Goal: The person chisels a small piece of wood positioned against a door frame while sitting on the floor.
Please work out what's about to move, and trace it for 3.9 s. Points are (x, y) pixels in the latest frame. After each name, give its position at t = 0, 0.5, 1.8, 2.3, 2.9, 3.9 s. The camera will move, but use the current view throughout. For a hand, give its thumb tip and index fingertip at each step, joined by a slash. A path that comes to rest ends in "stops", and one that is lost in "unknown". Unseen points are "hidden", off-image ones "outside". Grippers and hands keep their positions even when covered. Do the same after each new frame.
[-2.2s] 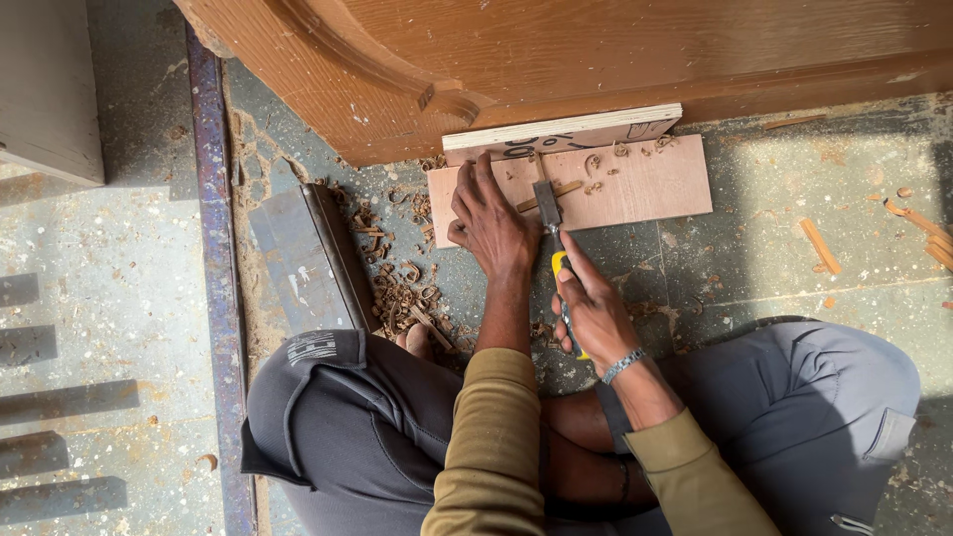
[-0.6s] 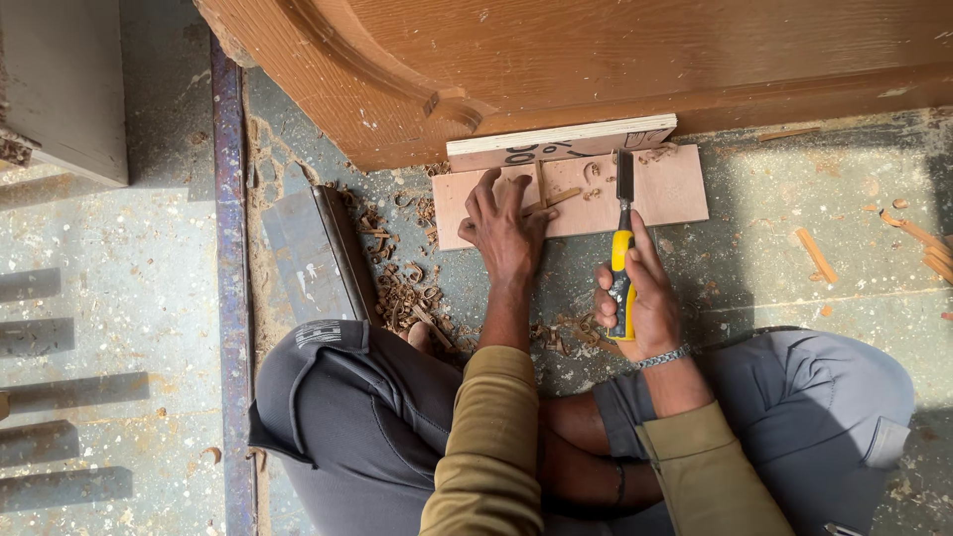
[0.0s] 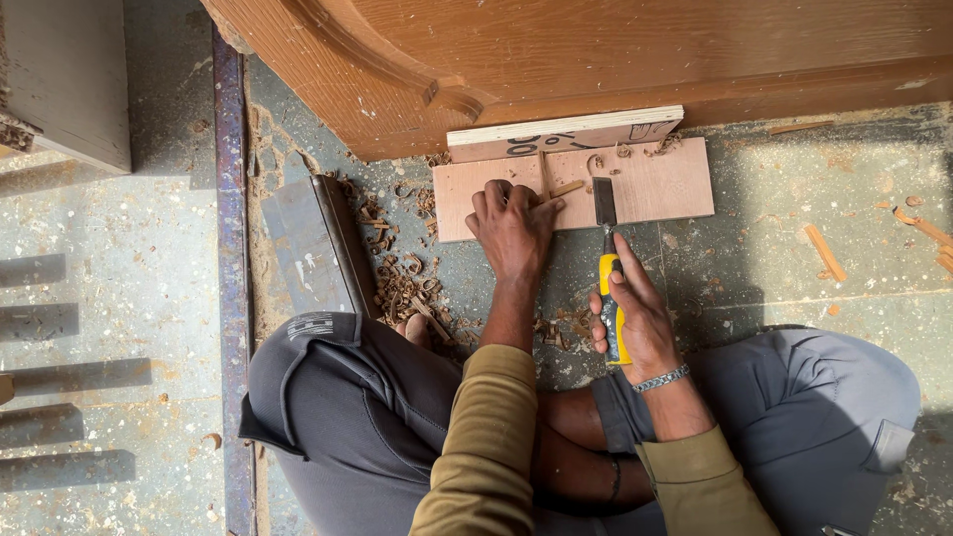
yellow-handled chisel: (609, 268) (582, 285) (560, 234) (609, 244) (624, 262) (605, 266)
left hand: (561, 205)/(532, 200) (554, 214)/(512, 179) (551, 222)/(506, 176) (558, 213)/(514, 174) (529, 192)/(513, 186) (560, 184)/(552, 165)
right hand: (613, 276)/(617, 237) (584, 290)/(584, 252) (558, 245)/(563, 207) (619, 242)/(607, 212) (623, 262)/(622, 232) (598, 266)/(602, 238)

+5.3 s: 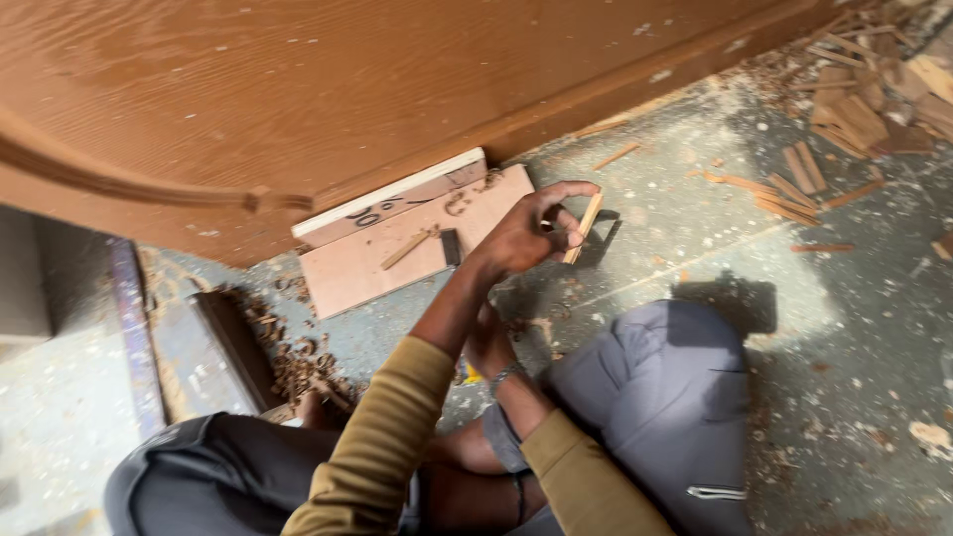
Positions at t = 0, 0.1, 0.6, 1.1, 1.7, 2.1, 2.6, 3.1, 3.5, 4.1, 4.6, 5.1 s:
yellow-handled chisel: (462, 305) (466, 324) (480, 295) (487, 292) (492, 293) (463, 325) (459, 327) (445, 322) (442, 314) (444, 304) (449, 312) (433, 277)
thin wood strip: (584, 226) (518, 238) (376, 238) (377, 242) (345, 238) stops
left hand: (573, 243)/(591, 193) (515, 255)/(522, 200) (401, 248)/(395, 237) (397, 262)/(396, 255) (432, 268)/(395, 254) (432, 266)/(393, 245) (433, 268)/(381, 238) (427, 272)/(377, 239) (427, 270)/(377, 238) (420, 263)/(368, 229) (423, 265)/(358, 225) (427, 266)/(356, 224)
right hand: (452, 296)/(456, 281) (454, 299)/(457, 277) (470, 304)/(477, 271) (477, 298)/(486, 266) (482, 309)/(492, 271) (463, 349)/(467, 304) (457, 341)/(460, 300) (442, 333)/(444, 293) (440, 327)/(442, 288) (443, 319)/(443, 278) (437, 304)/(437, 264) (428, 284)/(430, 247)

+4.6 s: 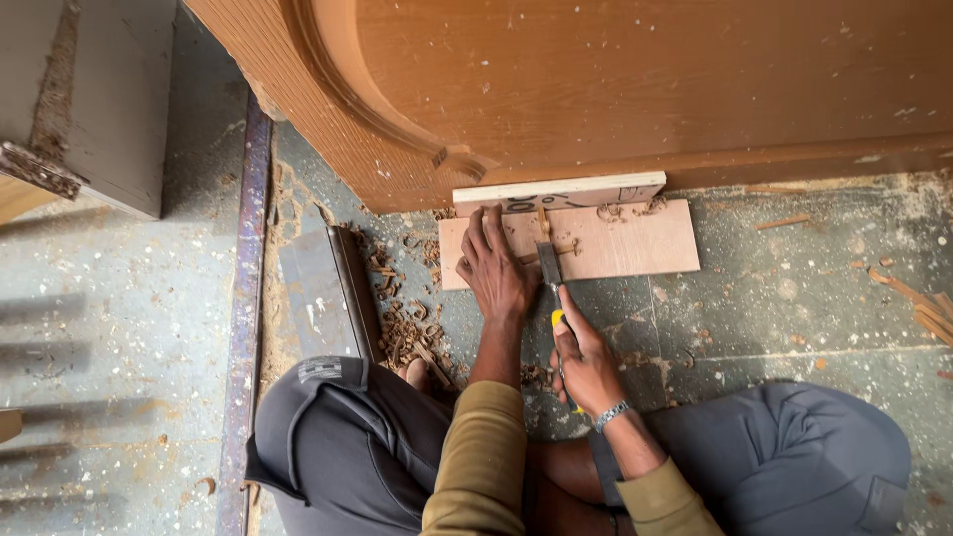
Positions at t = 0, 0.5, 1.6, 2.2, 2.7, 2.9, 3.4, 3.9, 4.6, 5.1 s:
yellow-handled chisel: (560, 322) (553, 283) (573, 335) (567, 350) (561, 346) (556, 329) (560, 327) (569, 332) (557, 311) (551, 282)
left hand: (539, 266)/(495, 208) (543, 268)/(494, 207) (543, 268)/(516, 241) (542, 276)/(510, 232) (544, 275)/(507, 231) (545, 269)/(506, 230) (542, 271)/(503, 223) (547, 273)/(495, 212) stops
right hand: (552, 311)/(559, 270) (549, 288)/(556, 251) (570, 337)/(573, 297) (562, 356)/(572, 313) (557, 350)/(566, 308) (552, 337)/(561, 297) (555, 322)/(562, 284) (567, 339)/(571, 301) (554, 310)/(559, 273) (550, 290)/(555, 256)

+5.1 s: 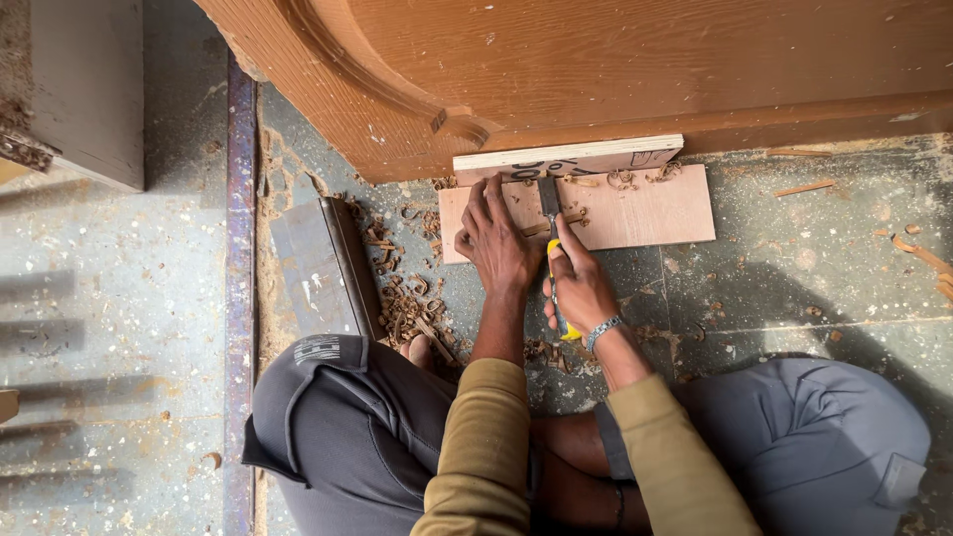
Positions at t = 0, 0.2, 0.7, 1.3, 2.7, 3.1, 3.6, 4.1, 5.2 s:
yellow-handled chisel: (557, 253) (576, 259) (576, 284) (574, 274) (562, 307) (551, 270) (558, 289) (551, 264) (565, 262)
left hand: (552, 241)/(496, 177) (553, 241)/(496, 175) (550, 237)/(536, 195) (553, 224)/(530, 221) (533, 235)/(504, 194) (540, 231)/(503, 191) (540, 234)/(501, 182) (539, 236)/(501, 184) (549, 235)/(517, 193)
right hand: (556, 261)/(561, 225) (578, 253)/(575, 219) (577, 281)/(585, 245) (566, 259)/(575, 231) (559, 310)/(562, 273) (549, 276)/(554, 240) (555, 291)/(558, 250) (548, 271)/(553, 234) (574, 258)/(572, 231)

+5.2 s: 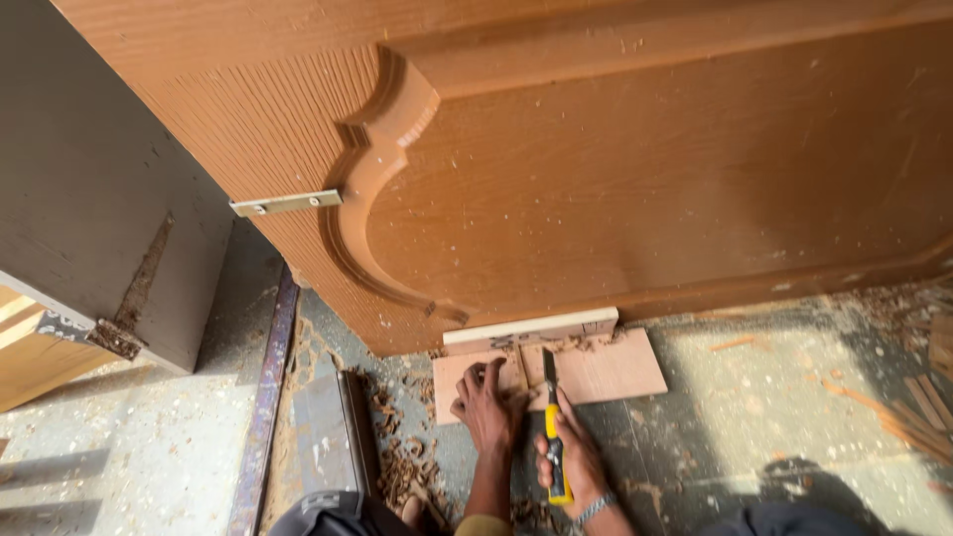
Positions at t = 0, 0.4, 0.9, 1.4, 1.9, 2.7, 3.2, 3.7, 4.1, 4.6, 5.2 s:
yellow-handled chisel: (552, 423) (560, 366) (564, 456) (557, 464) (550, 463) (547, 442) (538, 429) (522, 380) (539, 416) (544, 423) (589, 447)
left hand: (534, 398)/(503, 361) (526, 372)/(509, 369) (533, 397)/(499, 374) (525, 399)/(496, 364) (531, 394)/(494, 357) (527, 389)/(489, 352) (524, 395)/(486, 348) (512, 372)/(483, 332) (528, 394)/(488, 348) (532, 402)/(490, 354) (548, 400)/(496, 356)
right hand: (558, 418)/(556, 393) (546, 345)/(551, 326) (559, 454)/(564, 417) (551, 469)/(553, 430) (546, 461)/(548, 422) (544, 443)/(545, 409) (533, 420)/(537, 390) (509, 358)/(513, 330) (533, 408)/(537, 380) (539, 415)/(539, 385) (582, 461)/(594, 418)

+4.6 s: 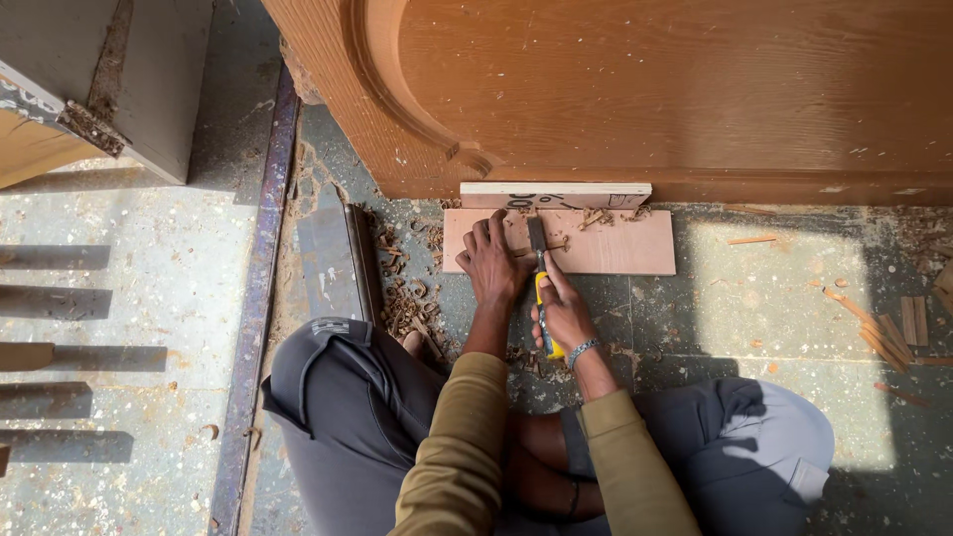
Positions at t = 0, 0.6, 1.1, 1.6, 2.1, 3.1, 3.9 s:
yellow-handled chisel: (543, 284) (582, 312) (549, 328) (547, 280) (585, 310) (555, 311) (550, 304)
left hand: (534, 263)/(501, 211) (551, 264)/(507, 213) (532, 270)/(502, 216) (541, 268)/(504, 218) (539, 250)/(525, 241) (540, 274)/(506, 227) (544, 275)/(505, 225)
right hand: (540, 276)/(545, 249) (573, 323)/(591, 287) (548, 327)/(553, 298) (548, 284)/(553, 258) (588, 310)/(593, 279) (552, 328)/(563, 291) (546, 311)/(554, 281)

